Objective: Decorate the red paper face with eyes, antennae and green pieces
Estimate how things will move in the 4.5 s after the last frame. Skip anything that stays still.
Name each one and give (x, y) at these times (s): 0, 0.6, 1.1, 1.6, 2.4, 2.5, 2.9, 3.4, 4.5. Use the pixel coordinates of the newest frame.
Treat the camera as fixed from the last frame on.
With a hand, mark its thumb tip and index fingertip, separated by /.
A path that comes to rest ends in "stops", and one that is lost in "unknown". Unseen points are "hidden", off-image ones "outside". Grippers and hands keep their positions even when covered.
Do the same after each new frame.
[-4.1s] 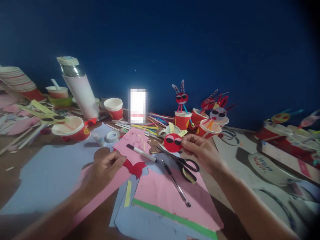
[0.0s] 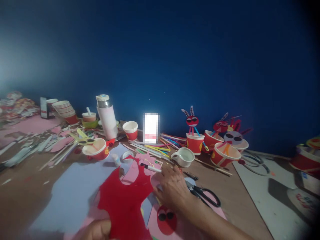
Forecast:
large red paper sheet with jagged edges: hidden (155, 183) (160, 185) (162, 199) (168, 225) (162, 211) (148, 197) hidden hidden
right hand: (153, 185)/(157, 183) (173, 174)/(175, 183) (176, 172)/(170, 169) (172, 182)/(174, 190) (168, 198)/(167, 207) (176, 185)/(169, 185) (212, 198)/(211, 198) (209, 200)/(209, 207) (218, 210)/(217, 216)

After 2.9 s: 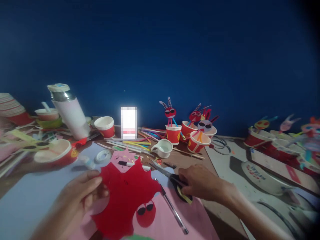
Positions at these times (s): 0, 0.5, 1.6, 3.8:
large red paper sheet with jagged edges: (124, 198) hidden hidden (143, 181)
right hand: (186, 183)/(186, 183) (184, 186)/(184, 192) (192, 193)/(191, 198) unknown

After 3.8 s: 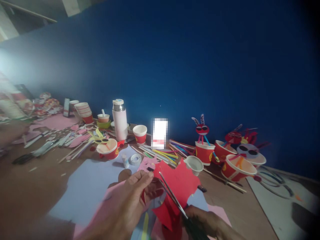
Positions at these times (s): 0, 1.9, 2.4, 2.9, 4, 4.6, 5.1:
large red paper sheet with jagged edges: (176, 189) (141, 209) (132, 216) stops
black-handled scissors: hidden hidden outside (170, 203) (206, 178) (186, 189) (179, 196)
small red paper piece: hidden outside (74, 238) hidden (183, 190) (163, 172) (160, 169)
left hand: (155, 170)/(152, 175) (112, 212)/(109, 218) (96, 207)/(88, 214) (120, 203)/(116, 206) (185, 193)/(183, 200) (167, 178)/(167, 182) (163, 177)/(164, 181)

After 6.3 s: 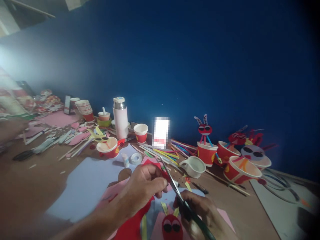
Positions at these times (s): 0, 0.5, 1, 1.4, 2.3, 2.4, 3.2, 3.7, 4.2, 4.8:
black-handled scissors: (181, 199) (182, 200) (194, 190) (189, 189) (197, 186) (197, 184) (192, 182) (192, 184) (193, 179) (179, 200)
small red paper piece: (163, 173) (164, 173) (164, 176) (179, 196) (185, 194) (186, 191) (186, 187) (184, 192) (178, 181) (161, 159)
left hand: (166, 181)/(167, 186) (166, 180)/(166, 186) (168, 183)/(168, 188) (182, 204)/(183, 209) (194, 211)/(183, 210) (192, 206)/(184, 208) (190, 198)/(183, 192) (181, 194)/(183, 194) (174, 187)/(173, 190) (161, 165)/(161, 165)
right hand: (183, 223)/(176, 215) (177, 224)/(173, 212) (187, 209)/(184, 190) (184, 206)/(185, 180) (192, 218)/(190, 193) (194, 216)/(189, 194) (184, 206)/(189, 187) (184, 201)/(186, 185) (189, 195)/(187, 185) (176, 223)/(176, 209)

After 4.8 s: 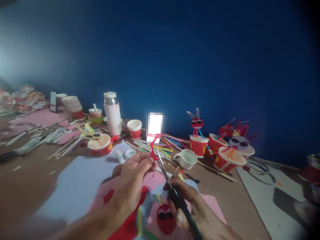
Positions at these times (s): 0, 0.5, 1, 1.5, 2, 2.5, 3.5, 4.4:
black-handled scissors: (172, 191) (170, 189) (171, 188) (171, 187) (171, 189) (191, 170) (191, 174) (177, 189)
small red paper piece: (154, 153) (159, 162) (159, 162) (159, 162) (158, 163) (167, 177) (178, 188) (162, 172)
left hand: (154, 159)/(153, 159) (159, 168)/(160, 168) (161, 167)/(162, 170) (160, 167)/(159, 171) (159, 166)/(159, 169) (167, 178)/(167, 180) (180, 192)/(177, 198) (161, 176)/(163, 178)
right hand: (169, 211)/(169, 199) (169, 212)/(167, 197) (169, 213)/(164, 194) (168, 217)/(166, 196) (168, 216)/(166, 197) (184, 190)/(182, 174) (178, 188)/(183, 173) (181, 216)/(173, 196)

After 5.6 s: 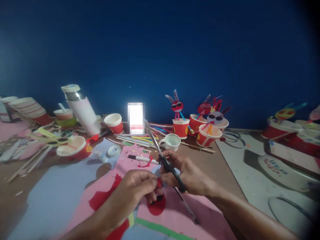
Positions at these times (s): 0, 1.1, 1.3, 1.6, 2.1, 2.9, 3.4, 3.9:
black-handled scissors: (165, 163) (166, 159) (164, 163) (164, 163) (166, 171) (193, 179) (194, 180) (194, 173)
small red paper piece: (159, 183) (156, 172) (157, 174) (157, 174) (145, 176) (139, 197) (136, 197) hidden
left hand: (159, 182)/(161, 190) (153, 174)/(153, 180) (156, 174)/(155, 182) (154, 176)/(154, 178) (144, 178)/(143, 181) (139, 197)/(136, 203) (131, 198)/(129, 201) (96, 200)/(94, 208)
right hand: (159, 182)/(160, 163) (159, 182)/(159, 161) (157, 186)/(159, 164) (156, 183)/(159, 164) (159, 177)/(155, 165) (205, 187)/(193, 176) (205, 190)/(195, 179) (203, 182)/(193, 171)

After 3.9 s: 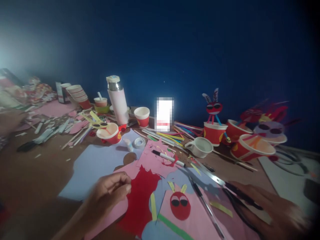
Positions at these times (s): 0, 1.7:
black-handled scissors: (226, 186) (228, 193)
left hand: (130, 183)/(127, 190) (146, 201)/(146, 206)
right hand: (239, 200)/(227, 184) outside

